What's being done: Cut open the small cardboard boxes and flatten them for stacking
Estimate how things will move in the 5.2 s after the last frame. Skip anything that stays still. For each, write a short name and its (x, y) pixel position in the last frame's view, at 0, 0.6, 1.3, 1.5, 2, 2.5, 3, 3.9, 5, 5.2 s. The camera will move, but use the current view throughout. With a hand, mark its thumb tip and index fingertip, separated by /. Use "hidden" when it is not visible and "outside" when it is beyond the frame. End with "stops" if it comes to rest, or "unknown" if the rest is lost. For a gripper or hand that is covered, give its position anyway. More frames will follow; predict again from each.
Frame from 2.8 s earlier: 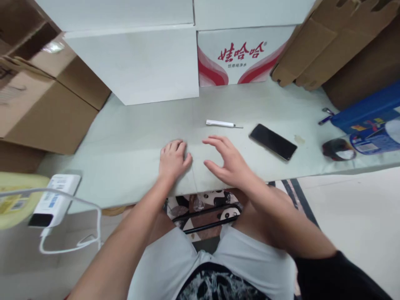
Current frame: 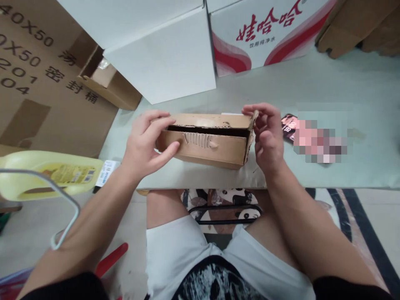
narrow brown cardboard box: (206, 140) (214, 149) (219, 140) (234, 138) (231, 147) (247, 141) (236, 142) (186, 132) (209, 143) (212, 142)
white utility knife: (234, 114) (234, 114) (234, 114) (234, 114) (234, 114) (234, 114) (234, 114) (234, 114) (234, 114) (245, 125)
left hand: (179, 143)/(178, 122) (170, 144)/(166, 163) (188, 153)/(184, 126) (152, 135)/(143, 122) (155, 143)/(153, 136) (156, 153)/(168, 150) (185, 138)/(181, 127) (204, 168)/(203, 165) (185, 162)/(186, 144) (185, 162)/(186, 144)
right hand: (261, 135)/(246, 106) (246, 126)/(236, 111) (227, 134)/(242, 100) (231, 135)/(232, 111) (235, 133)/(241, 126) (250, 112)/(256, 127) (247, 121)/(235, 124) (227, 152)/(212, 147) (241, 129)/(241, 118) (249, 131)/(246, 132)

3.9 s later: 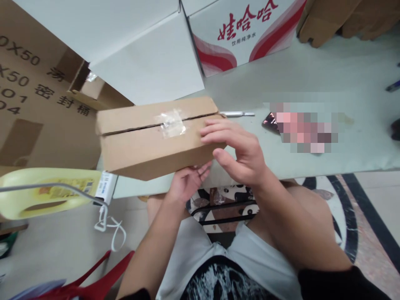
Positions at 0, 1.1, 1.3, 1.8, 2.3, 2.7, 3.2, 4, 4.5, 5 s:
narrow brown cardboard box: (159, 137) (191, 144) (190, 142) (198, 138) (205, 138) (209, 139) (207, 139) stops
white utility knife: (236, 114) (236, 114) (232, 123) (257, 81) (301, 95) (268, 100) (198, 129) hidden hidden hidden
left hand: (197, 170)/(197, 167) (178, 166)/(176, 148) (177, 165)/(176, 148) (170, 137)/(172, 128) (180, 116)/(181, 125) (182, 116)/(184, 131) stops
right hand: (211, 152)/(197, 149) (232, 127)/(231, 116) (240, 128)/(238, 129) (255, 106)/(255, 108) (265, 101)/(269, 101) (259, 94)/(266, 95) (194, 117)/(218, 123) (198, 134)/(205, 141) (197, 139)/(203, 141) (204, 130)/(211, 141)

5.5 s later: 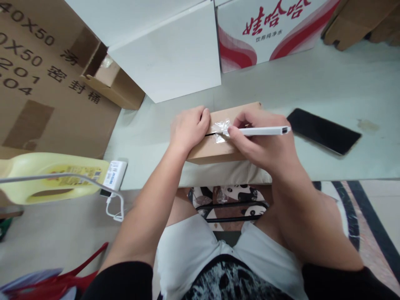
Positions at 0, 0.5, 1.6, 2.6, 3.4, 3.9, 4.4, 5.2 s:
narrow brown cardboard box: (225, 134) (224, 135) (224, 134) (231, 134) (230, 143) (219, 128) (220, 136) (247, 127)
white utility knife: (258, 132) (269, 132) (277, 133) (371, 101) (314, 118) (285, 126) stops
left hand: (206, 109)/(205, 125) (206, 110)/(206, 125) (207, 110)/(204, 126) (215, 118)/(210, 118) (223, 141)/(221, 122) (199, 119)/(194, 117) (197, 114)/(194, 125) (232, 137)/(231, 137)
right hand: (230, 128)/(236, 134) (240, 127)/(247, 135) (243, 127)/(251, 134) (315, 104)/(339, 94) (264, 107)/(257, 123) (279, 104)/(267, 106) (245, 132)/(233, 122) (348, 126)/(282, 157)

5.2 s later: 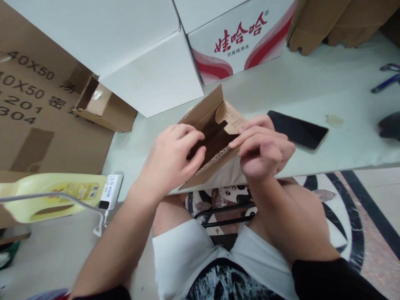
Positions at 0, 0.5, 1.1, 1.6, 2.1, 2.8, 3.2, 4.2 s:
narrow brown cardboard box: (209, 137) (190, 151) (189, 204) (176, 196) (193, 178) (205, 161) (197, 158) (198, 141)
left hand: (201, 146)/(204, 145) (155, 159)/(142, 181) (137, 152)/(128, 172) (129, 155)/(121, 171) (143, 138)/(148, 150) (183, 191)/(154, 167) (167, 170)/(155, 166) (171, 179)/(157, 162)
right hand: (269, 133)/(240, 161) (266, 120)/(242, 117) (210, 156)/(213, 188) (203, 162)/(223, 166) (222, 127)/(227, 136) (250, 111)/(249, 123) (242, 114)/(240, 113) (221, 141)/(220, 126)

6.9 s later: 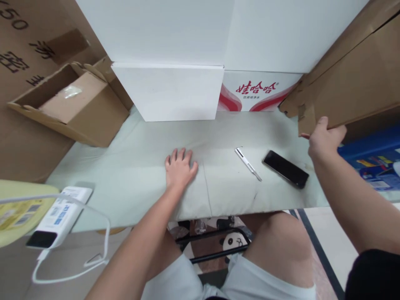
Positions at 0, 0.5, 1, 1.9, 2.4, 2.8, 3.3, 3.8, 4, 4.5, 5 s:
narrow brown cardboard box: (353, 79) (287, 108) stops
wider brown cardboard box: (74, 104) (74, 104) (74, 104) (74, 104) (74, 104) (74, 104) (74, 104) (88, 128) (109, 119) (187, 161) (189, 185)
left hand: (193, 162)/(191, 152) (193, 161)/(191, 152) (194, 161)/(191, 152) (194, 161)/(192, 151) (191, 157)/(190, 150) (164, 155)/(167, 154) (114, 168)/(121, 171) (97, 173)/(106, 179) (86, 179)/(91, 185) (75, 166)/(85, 164) (131, 161)/(131, 138)
right hand: (320, 120)/(325, 117) (299, 104)/(303, 99) (214, 179)/(210, 173) (212, 184)/(208, 184) (212, 182)/(208, 183) (213, 184)/(210, 184) (206, 181)/(204, 181) (55, 132)/(36, 130) (77, 133)/(73, 130) (168, 182)/(157, 199) (197, 205)/(207, 194)

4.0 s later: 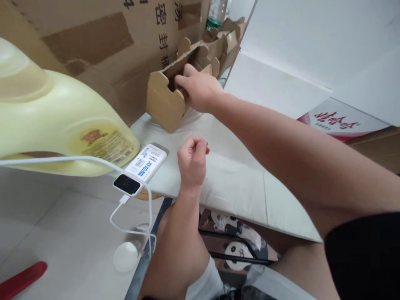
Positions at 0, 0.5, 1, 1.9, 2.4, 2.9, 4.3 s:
white utility knife: (303, 184) (303, 184) (303, 184) (303, 184) (303, 184) hidden (326, 169)
wider brown cardboard box: (180, 90) (263, 159) (254, 179) (256, 175) (244, 164) (280, 148) (276, 164)
left hand: (203, 141)/(205, 148) (214, 127)/(208, 127) (270, 143)/(257, 122) (276, 148)/(265, 142) (253, 132)/(249, 132) (267, 149)/(261, 162) (292, 181)/(308, 164)
right hand: (181, 95)/(179, 90) (306, 175)/(295, 187) (312, 205)/(324, 199) (316, 207)/(301, 181) (306, 187)/(284, 169) (333, 198)/(334, 170) (322, 168)/(321, 168)

